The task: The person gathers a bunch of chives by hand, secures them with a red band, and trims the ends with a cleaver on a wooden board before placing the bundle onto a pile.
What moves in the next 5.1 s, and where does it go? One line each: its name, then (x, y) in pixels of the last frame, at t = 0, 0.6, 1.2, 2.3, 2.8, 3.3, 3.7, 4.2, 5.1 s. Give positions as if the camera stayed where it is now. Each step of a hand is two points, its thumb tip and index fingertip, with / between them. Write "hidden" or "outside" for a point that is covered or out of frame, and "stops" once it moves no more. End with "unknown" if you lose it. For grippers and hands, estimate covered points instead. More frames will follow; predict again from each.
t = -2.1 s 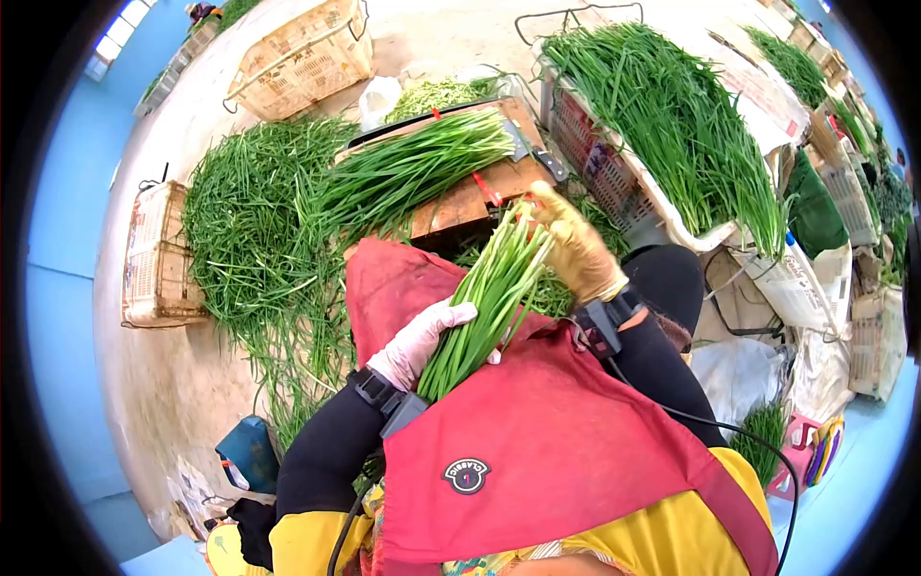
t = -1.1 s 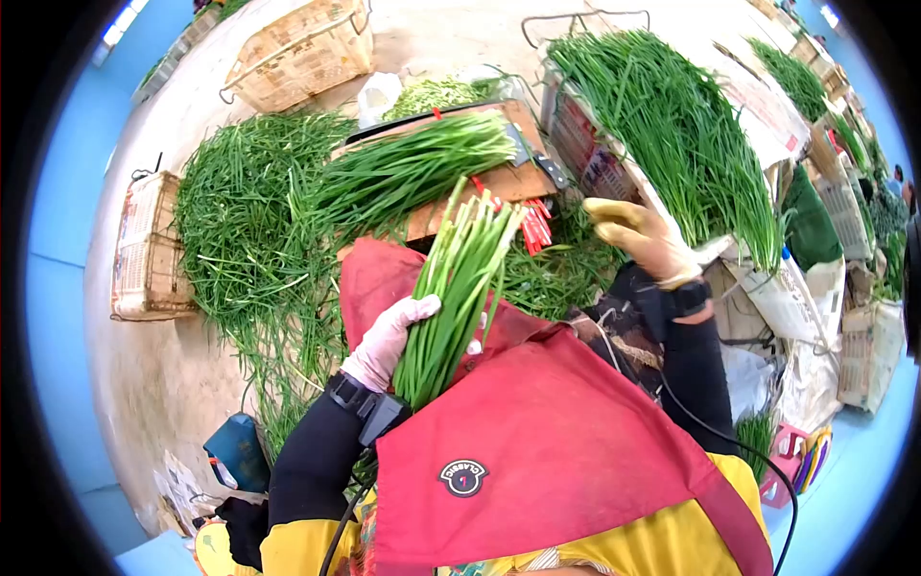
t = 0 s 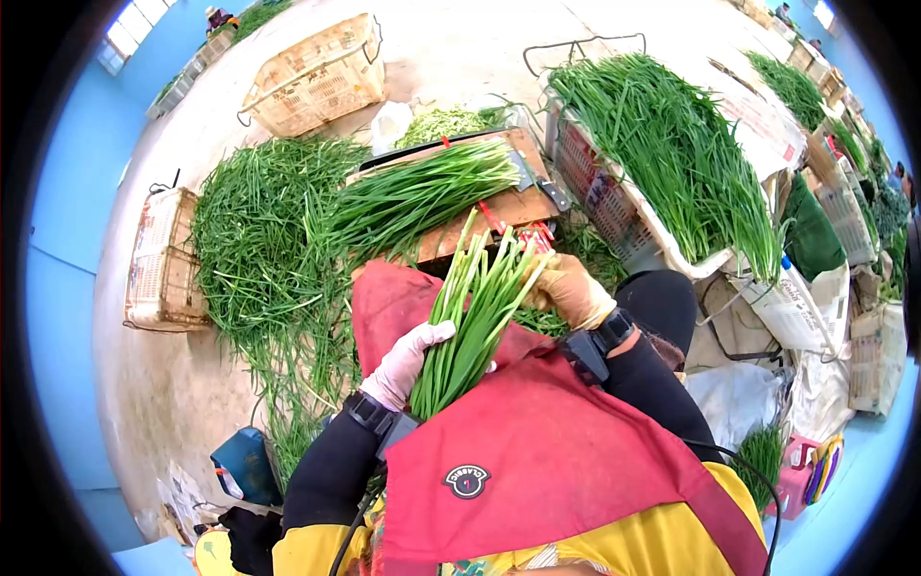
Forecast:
small bunch of chives: (469, 317) (469, 322) (476, 315) (484, 322) (453, 335) (464, 328) (482, 324) (484, 322) (489, 330)
left hand: (448, 325)/(485, 321) (446, 324)/(481, 320) (478, 333)/(483, 304) (476, 312)/(478, 286) (432, 309)/(430, 283) (449, 300)/(447, 277) (475, 305)/(472, 282) (481, 313)/(485, 291) (480, 289)/(482, 285)
right hand: (524, 267)/(518, 277) (537, 253)/(536, 212) (558, 246)/(517, 245) (507, 271)/(502, 264) (521, 266)/(513, 257) (513, 264)/(505, 239) (519, 263)/(503, 259) (532, 251)/(515, 240) (522, 265)/(509, 255)

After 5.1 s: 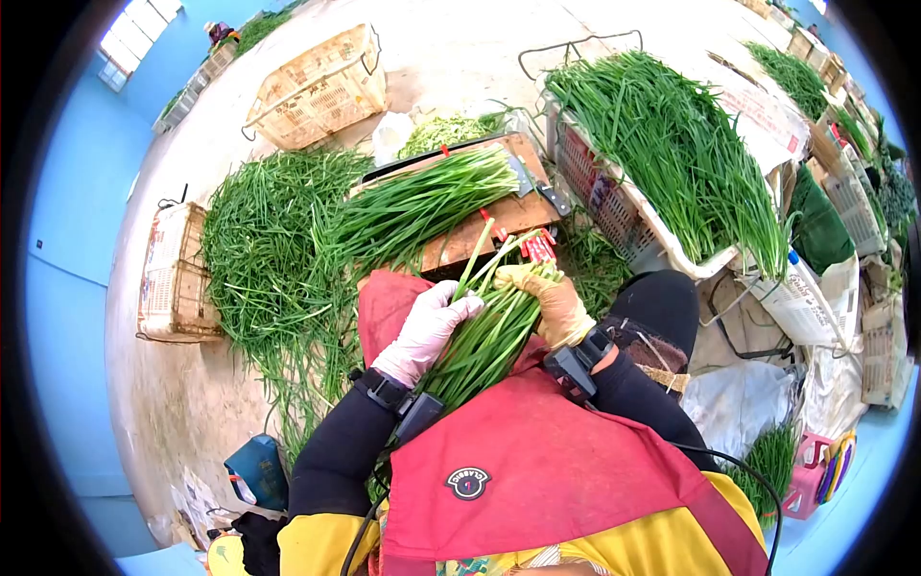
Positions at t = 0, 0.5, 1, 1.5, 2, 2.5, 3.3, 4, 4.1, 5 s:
small bunch of chives: (485, 338) (489, 334) (487, 336) (487, 346) (512, 329) (504, 329) (496, 332) (495, 332) (495, 332) (480, 330)
left hand: (476, 298)/(477, 294) (479, 295)/(482, 297) (475, 303)/(475, 305) (485, 279)/(490, 281) (523, 367)/(530, 345) (516, 364)/(521, 342) (509, 364)/(514, 336) (511, 363)/(514, 325) (511, 360)/(513, 327) (495, 354)/(499, 314)
right hand: (516, 273)/(504, 264) (519, 271)/(503, 249) (518, 274)/(502, 253) (519, 273)/(499, 252) (572, 233)/(570, 227) (537, 265)/(530, 257) (574, 241)/(566, 240) (535, 255)/(529, 256) (521, 272)/(519, 270) (559, 238)/(554, 236)

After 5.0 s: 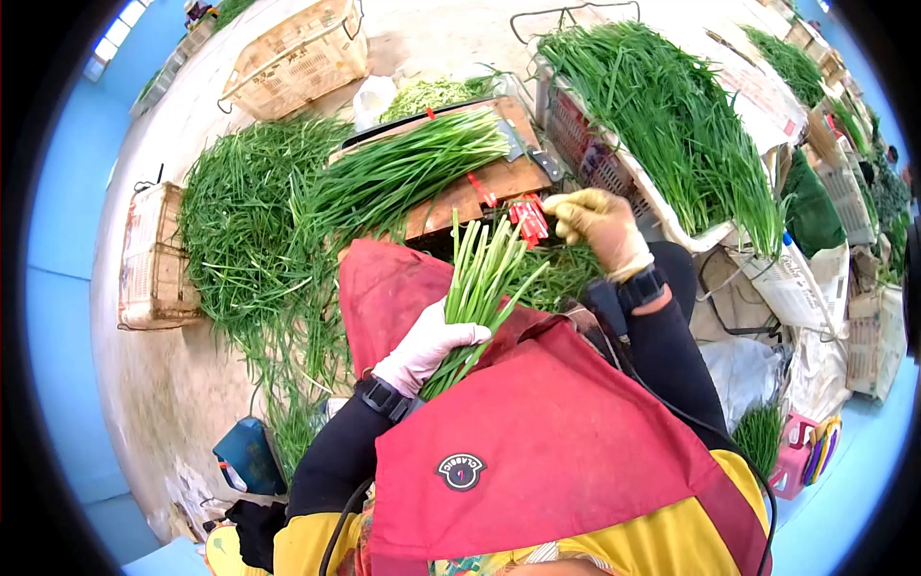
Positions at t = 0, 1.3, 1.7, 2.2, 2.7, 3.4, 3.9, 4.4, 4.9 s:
small bunch of chives: (472, 302) (468, 315) (468, 308) (473, 305) (462, 303) (480, 307) (483, 309) (482, 312) (489, 315)
left hand: (489, 329)/(492, 285) (478, 327)/(492, 303) (486, 341)/(486, 292) (486, 340)/(488, 294) (473, 333)/(482, 306) (486, 342)/(495, 295) (484, 346)/(495, 309) (475, 348)/(486, 299) (486, 348)/(499, 316)
right hand: (558, 204)/(552, 202) (516, 274)/(516, 268) (533, 223)/(542, 227) (537, 240)/(536, 230) (675, 155)/(675, 152) (532, 229)/(515, 211) (568, 189)/(556, 196) (575, 183)/(574, 188) (526, 229)/(523, 229)

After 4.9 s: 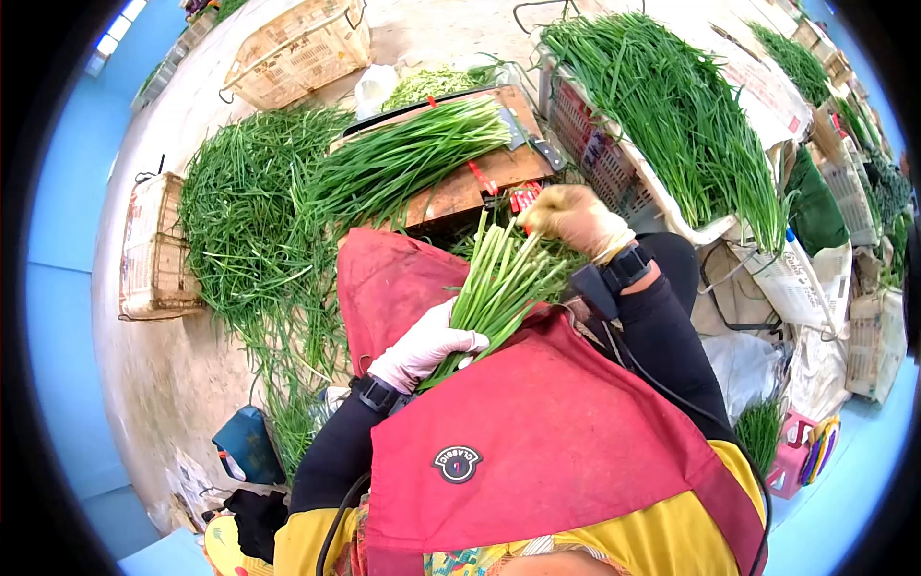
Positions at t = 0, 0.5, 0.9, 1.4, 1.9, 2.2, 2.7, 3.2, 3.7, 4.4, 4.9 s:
small bunch of chives: (488, 302) (492, 303) (499, 309) (487, 304) (478, 298) (479, 299) (457, 294) (484, 285) (461, 313) (676, 186) (554, 241)
left hand: (484, 335)/(497, 303) (489, 338)/(500, 299) (492, 341)/(505, 302) (481, 341)/(495, 304) (470, 328)/(498, 306) (475, 335)/(497, 307) (458, 324)/(474, 288) (497, 304)/(518, 300) (572, 259)/(580, 157) (353, 234)/(359, 201) (596, 268)/(571, 133)
right hand: (526, 215)/(523, 216) (511, 234)/(508, 232) (518, 263)/(493, 252) (570, 182)/(557, 172) (522, 203)/(508, 174) (511, 264)/(504, 256) (618, 170)/(608, 168) (483, 252)/(451, 225) (544, 205)/(509, 192) (795, 186)/(794, 162) (641, 172)/(636, 125)

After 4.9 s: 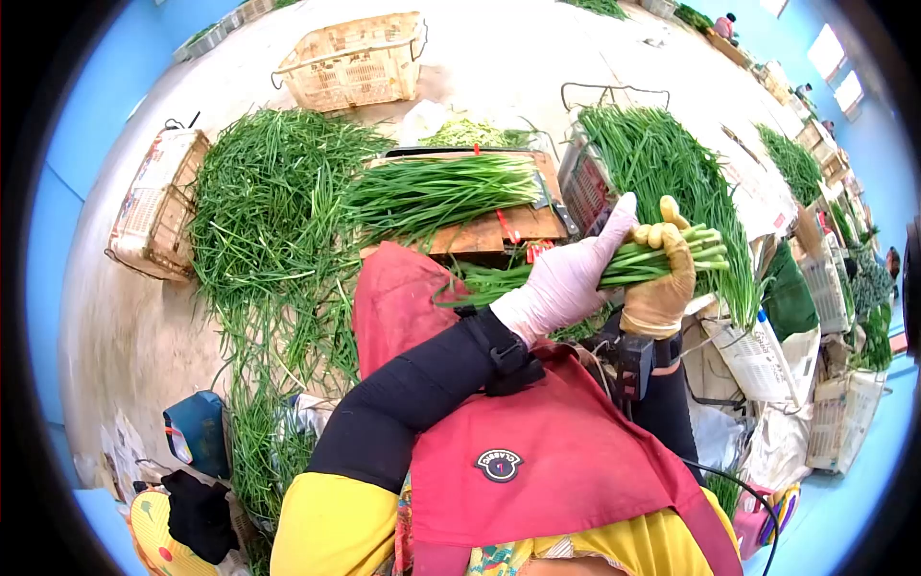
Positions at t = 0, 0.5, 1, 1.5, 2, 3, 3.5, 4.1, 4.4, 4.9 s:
small bunch of chives: (597, 269) (461, 139) (468, 158) hidden hidden hidden hidden hidden hidden hidden
large bunch of chives: (443, 189) (443, 189) (459, 179) (454, 182) (455, 179) (454, 183) (452, 176) (437, 182) stops
red band: (504, 225) (504, 225) (504, 225) (504, 225) (504, 225) (506, 223) (494, 174) (491, 179) (495, 182) (492, 175)
left hand: (623, 295)/(627, 194) (477, 147)/(491, 108) (490, 184)/(490, 134) (493, 197)/(490, 143) (496, 198)/(491, 144) (492, 199)/(491, 142) (495, 192)/(486, 141) (498, 183)/(479, 146) (496, 184)/(476, 153) (497, 181)/(476, 155)
right hand: (666, 228)/(666, 198) (659, 174)/(649, 162) (524, 195)/(519, 192) (517, 179)/(515, 184) (521, 165)/(521, 167) (509, 231)/(513, 230) (497, 169)/(498, 170) (489, 155)/(494, 160) (484, 162)/(485, 166) (482, 150)/(485, 152)

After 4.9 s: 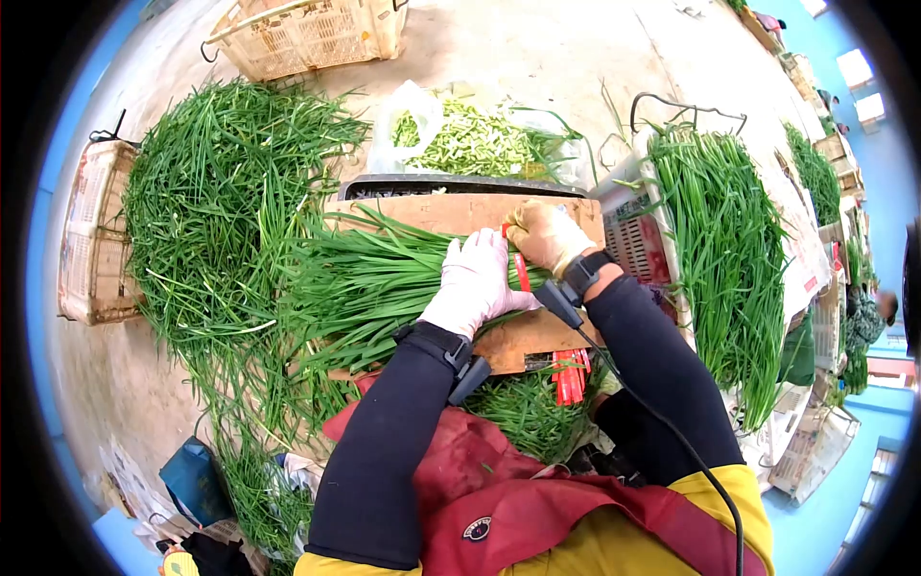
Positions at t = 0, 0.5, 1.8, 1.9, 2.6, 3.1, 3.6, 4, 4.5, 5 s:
large bunch of chives: (432, 281) (437, 286) (441, 286) (437, 282) (452, 281) stops
red band: (521, 271) (524, 292) hidden hidden (507, 277) stops
cleaver with black handle: (628, 277) (628, 277) (628, 277) (628, 277) (598, 269) (615, 252) (576, 257) (599, 236) stops
left hand: (531, 297)/(497, 231) (528, 299)/(511, 231) (510, 271)/(501, 238) (505, 284)/(498, 233) (524, 293)/(496, 254) (524, 308)/(490, 218) stops
right hand: (509, 227)/(512, 223) (526, 266)/(521, 261) (504, 275)/(498, 264) (503, 272)/(497, 259) (604, 295)/(616, 268) (619, 296)/(623, 265) (579, 310)/(577, 279) (584, 272)/(590, 237) (575, 262)/(576, 252) (564, 272)/(568, 248)

